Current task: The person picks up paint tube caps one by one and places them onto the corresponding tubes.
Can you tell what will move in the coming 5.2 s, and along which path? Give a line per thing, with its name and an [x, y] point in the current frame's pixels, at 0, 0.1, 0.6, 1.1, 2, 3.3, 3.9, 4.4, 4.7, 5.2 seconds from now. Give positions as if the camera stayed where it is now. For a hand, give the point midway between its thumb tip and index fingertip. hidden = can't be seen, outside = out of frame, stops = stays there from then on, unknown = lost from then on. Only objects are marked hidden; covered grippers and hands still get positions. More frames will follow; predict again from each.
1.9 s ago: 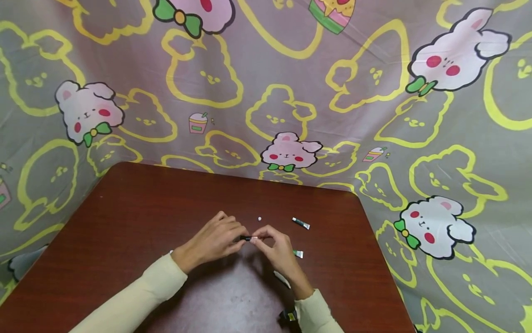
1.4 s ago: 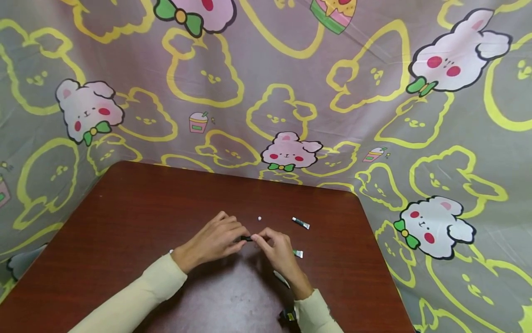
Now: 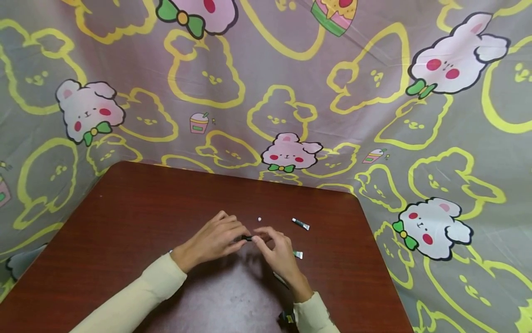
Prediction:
black paint tube: [247, 238] [247, 239] [247, 238] [249, 240] [222, 228] [194, 224] stops
small white cap: hidden [254, 239] [255, 239] [256, 240] [230, 229] [202, 224] stops
left hand: [246, 239] [246, 240] [246, 240] [248, 242] [222, 231] [191, 226] [177, 241] [172, 253] [172, 251] [182, 244]
right hand: [253, 237] [253, 235] [254, 242] [255, 242] [263, 250] [277, 272] [281, 278] [282, 279] [282, 280] [280, 275]

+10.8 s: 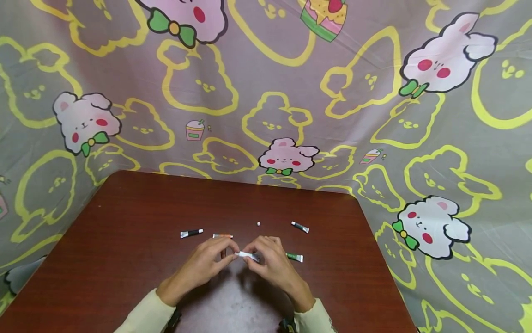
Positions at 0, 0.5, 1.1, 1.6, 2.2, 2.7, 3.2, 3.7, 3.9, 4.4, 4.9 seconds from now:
white paint tube: [249, 255] [249, 255] [250, 256] [249, 256] [251, 260] [255, 264] [261, 272] [267, 277] [268, 279] [273, 280] [275, 280]
small white cap: [239, 253] [238, 253] [241, 254] [238, 252] [242, 257] [246, 262] [252, 272] [258, 277] [260, 278] [265, 281] [266, 277]
right hand: [243, 257] [243, 257] [243, 257] [244, 258] [244, 260] [253, 266] [259, 274] [265, 279] [267, 280] [271, 282] [273, 282]

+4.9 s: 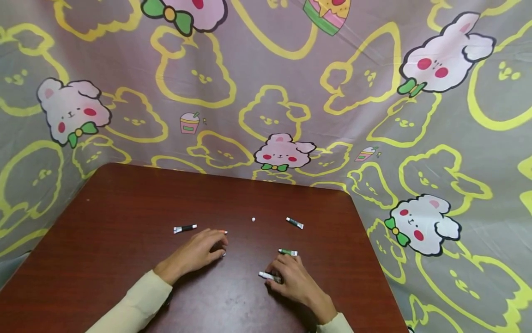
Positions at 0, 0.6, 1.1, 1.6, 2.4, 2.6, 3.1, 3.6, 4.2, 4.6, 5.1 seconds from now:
green paint tube: [288, 252] [288, 251] [288, 251] [288, 251] [283, 248] [279, 247] [270, 245] [260, 242] [250, 242] [245, 243] [243, 244]
small white cap: [224, 253] [224, 253] [224, 253] [224, 253] [225, 250] [225, 249] [226, 245] [227, 240] [230, 240] [233, 241] [236, 242]
left hand: [225, 250] [225, 253] [226, 254] [225, 254] [224, 251] [225, 250] [227, 247] [229, 243] [231, 242] stops
right hand: [268, 279] [279, 259] [284, 252] [286, 253] [281, 250] [279, 249] [269, 246] [259, 244] [250, 243] [245, 245] [242, 245]

